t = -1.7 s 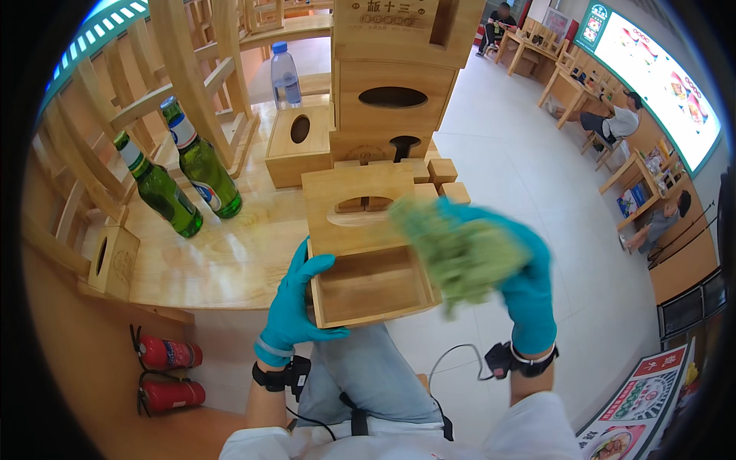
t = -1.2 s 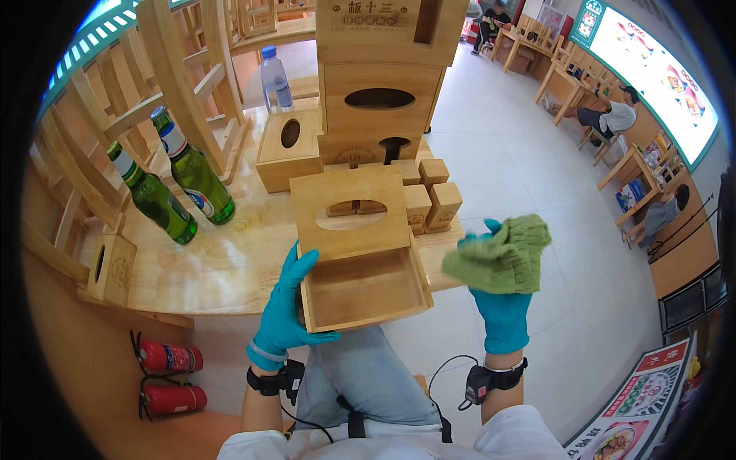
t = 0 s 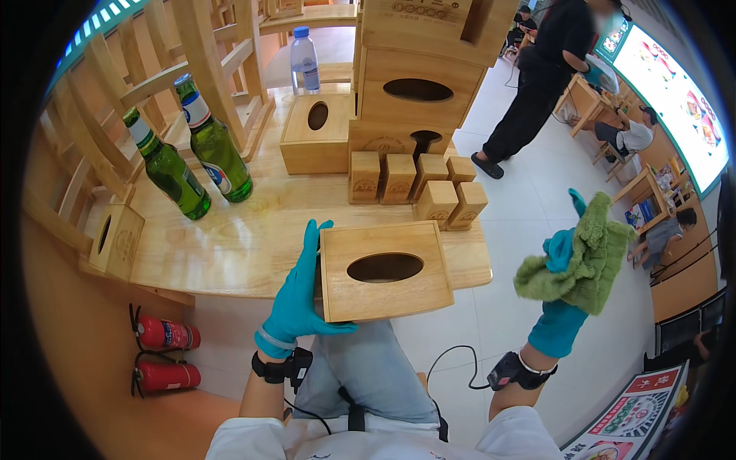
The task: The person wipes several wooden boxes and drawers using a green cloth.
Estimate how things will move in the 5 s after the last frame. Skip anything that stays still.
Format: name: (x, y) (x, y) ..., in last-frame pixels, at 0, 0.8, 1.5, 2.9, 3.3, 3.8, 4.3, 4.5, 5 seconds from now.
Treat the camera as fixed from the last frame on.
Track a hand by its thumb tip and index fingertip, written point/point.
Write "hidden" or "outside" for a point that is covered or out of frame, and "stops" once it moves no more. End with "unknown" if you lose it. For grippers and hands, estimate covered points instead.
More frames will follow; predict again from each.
wooden tissue box with sliding lid: (385, 273) (386, 263) (382, 275) (377, 281) (377, 280) (382, 277) (362, 268) (354, 264) (374, 265)
green cloth: (578, 260) (365, 280) (483, 264) (435, 313) (433, 313) (455, 311) (399, 252) (367, 268) (418, 271)
left hand: (360, 328)/(314, 218) (351, 310)/(312, 233) (355, 336)/(316, 224) (345, 336)/(328, 238) (345, 335)/(327, 236) (350, 309)/(323, 221) (335, 266)/(306, 223) (333, 265)/(304, 222) (341, 286)/(309, 228)
right hand: (595, 240)/(567, 207) (353, 320)/(333, 283) (505, 282)/(485, 256) (415, 332)/(455, 307) (412, 331)/(450, 306) (447, 340)/(480, 311) (414, 275)/(434, 223) (361, 291)/(373, 241) (407, 283)/(425, 240)

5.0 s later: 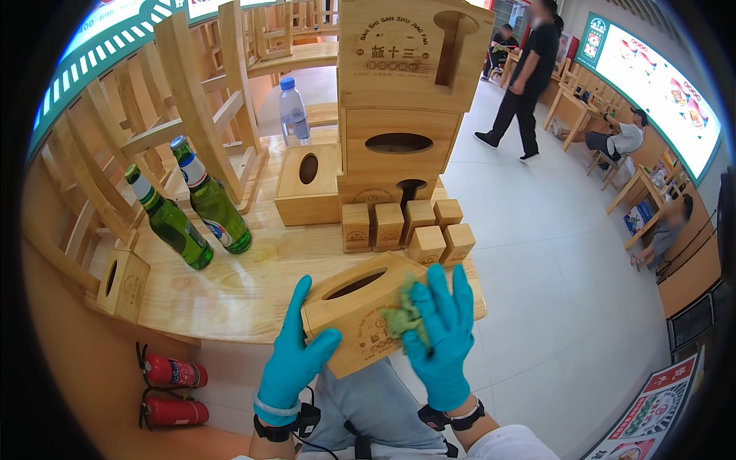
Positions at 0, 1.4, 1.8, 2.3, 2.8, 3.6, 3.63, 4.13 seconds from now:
wooden tissue box with sliding lid: (366, 313) (381, 341) (378, 344) (376, 342) (373, 333) (372, 305) stops
green cloth: (406, 316) (362, 429) (332, 434) (314, 430) (313, 408) (311, 375) (309, 372) (310, 382)
left hand: (336, 334)/(303, 281) (299, 320)/(322, 302) (294, 320)/(315, 301) (310, 321)/(301, 290) (289, 316)/(313, 286) (313, 345)/(333, 332) (315, 349)/(334, 336) (323, 345)/(331, 327)
right hand: (397, 327)/(410, 287) (369, 430)/(371, 393) (353, 425)/(332, 401) (340, 427)/(316, 399) (331, 411)/(318, 375) (327, 378)/(321, 334) (325, 376)/(320, 333) (321, 392)/(321, 343)

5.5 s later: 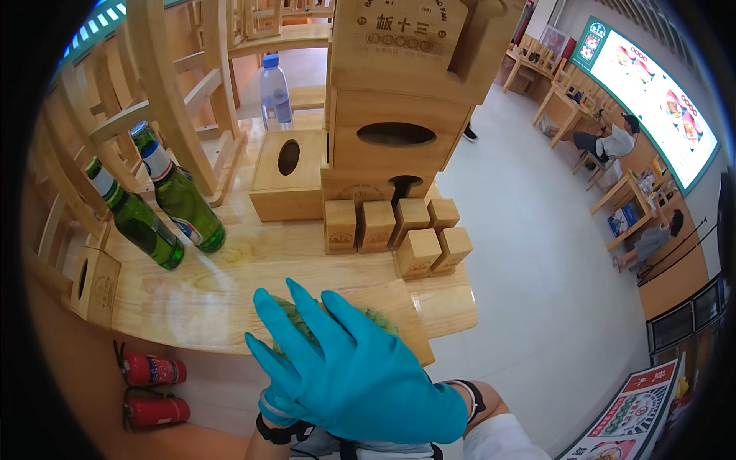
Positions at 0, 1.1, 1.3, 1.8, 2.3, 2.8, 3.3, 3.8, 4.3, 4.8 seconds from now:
wooden tissue box with sliding lid: (379, 316) (376, 332) (382, 356) (395, 376) (393, 382) (416, 346) (400, 322) (380, 320) (373, 316) (395, 316)
green cloth: (328, 322) (392, 355) (399, 377) (410, 398) (410, 405) (489, 376) (483, 378) (429, 328) (386, 322) (353, 341)
left hand: (305, 331)/(333, 300) (369, 393)/(344, 317) (375, 371)/(393, 296) (388, 395)/(411, 318) (390, 400)/(417, 333) (395, 393)/(327, 300) (383, 372)/(314, 284) (377, 363)/(316, 275) (369, 352)/(314, 273) (361, 367)/(309, 296)
right hand: (297, 372)/(259, 325) (362, 379)/(398, 311) (364, 384)/(404, 318) (380, 407)/(408, 363) (387, 411)/(411, 376) (471, 378)/(503, 354) (460, 387)/(495, 355) (405, 347)/(443, 290) (356, 333)/(381, 282) (271, 353)/(260, 312)

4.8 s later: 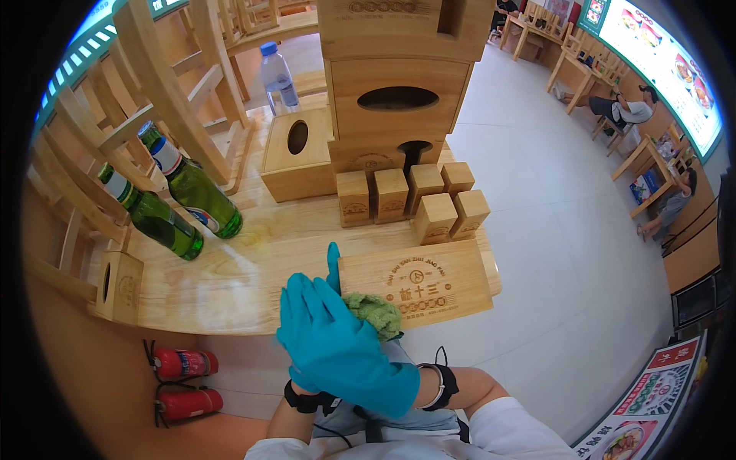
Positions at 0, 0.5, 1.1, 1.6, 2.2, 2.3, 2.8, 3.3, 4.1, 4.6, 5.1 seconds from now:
green cloth: (370, 314) (359, 317) (427, 266) (352, 366) (434, 409) (425, 411) (433, 406) (448, 385) (437, 365) (444, 386) (423, 385)
left hand: (383, 342)/(326, 272) (395, 347)/(334, 268) (405, 334)/(333, 254) (388, 330)/(333, 263) (427, 404)/(353, 321) (419, 391)/(351, 317) (425, 412)/(396, 359) (405, 392)/(409, 379) (367, 369)/(377, 356) (455, 446)/(426, 347) (410, 377)/(419, 338)
right hand: (289, 331)/(275, 291) (347, 339)/(325, 296) (432, 283)/(436, 236) (367, 372)/(322, 314) (486, 393)/(434, 336) (471, 390)/(421, 334) (477, 394)/(428, 351) (494, 346)/(442, 318) (469, 363)/(488, 326) (445, 402)/(462, 358) (433, 397)/(440, 362)

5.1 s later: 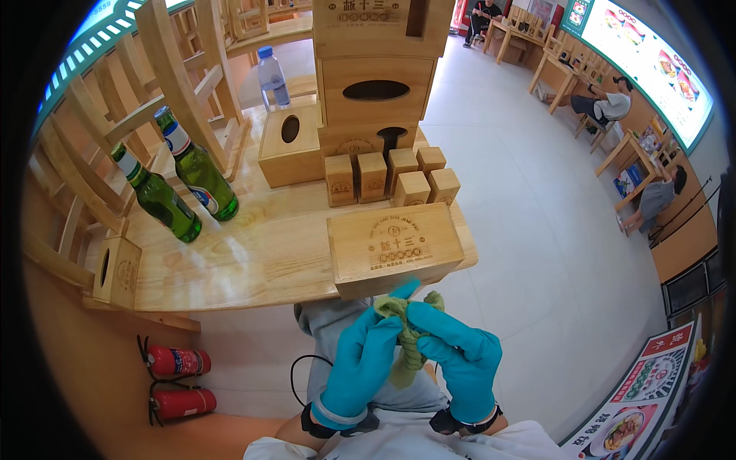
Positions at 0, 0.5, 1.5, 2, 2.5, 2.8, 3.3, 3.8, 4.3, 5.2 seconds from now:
green cloth: (406, 333) (428, 328) (515, 320) (526, 313) (526, 316) (524, 308) (518, 308) (512, 298) (508, 302) (503, 297)
left hand: (394, 326)/(400, 292) (374, 331)/(380, 320) (494, 298)/(499, 304) (511, 291)/(516, 283) (513, 306)/(520, 284) (514, 298)/(518, 272) (509, 286)/(508, 268) (492, 274)/(501, 268) (499, 284)/(503, 269) (482, 269)/(495, 255)
right hand: (416, 345)/(420, 307) (474, 313)/(479, 282) (561, 306)/(568, 285) (571, 316)/(574, 297) (536, 298)/(544, 258) (547, 284)/(550, 256) (536, 301)/(541, 266) (536, 295)/(542, 263) (528, 291)/(532, 264) (527, 290)/(531, 263)

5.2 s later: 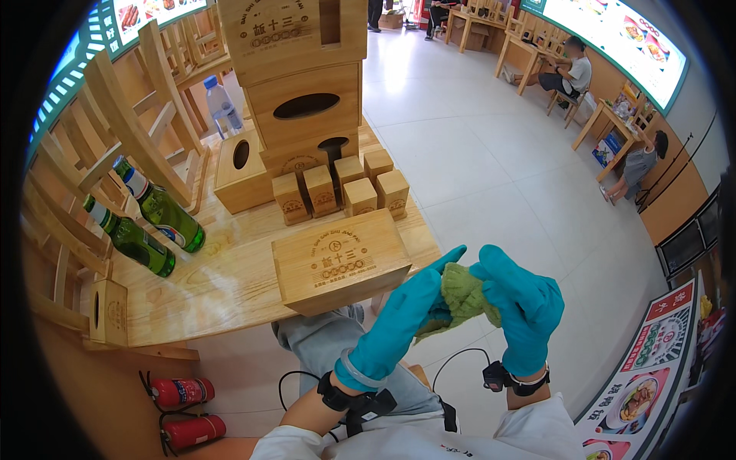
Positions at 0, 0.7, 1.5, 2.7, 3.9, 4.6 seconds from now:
green cloth: (462, 299) (459, 313) (456, 326) (426, 312) (454, 328) (452, 326)
left hand: (436, 273)/(454, 255) (456, 311)/(446, 264) (447, 325)/(442, 277) (401, 333)/(391, 274) (491, 356)/(509, 309) (465, 350)/(474, 303)
right hand: (487, 290)/(486, 262) (399, 320)/(372, 281) (385, 342)/(355, 304) (454, 312)/(453, 276) (480, 323)/(453, 310) (504, 329)/(463, 299)

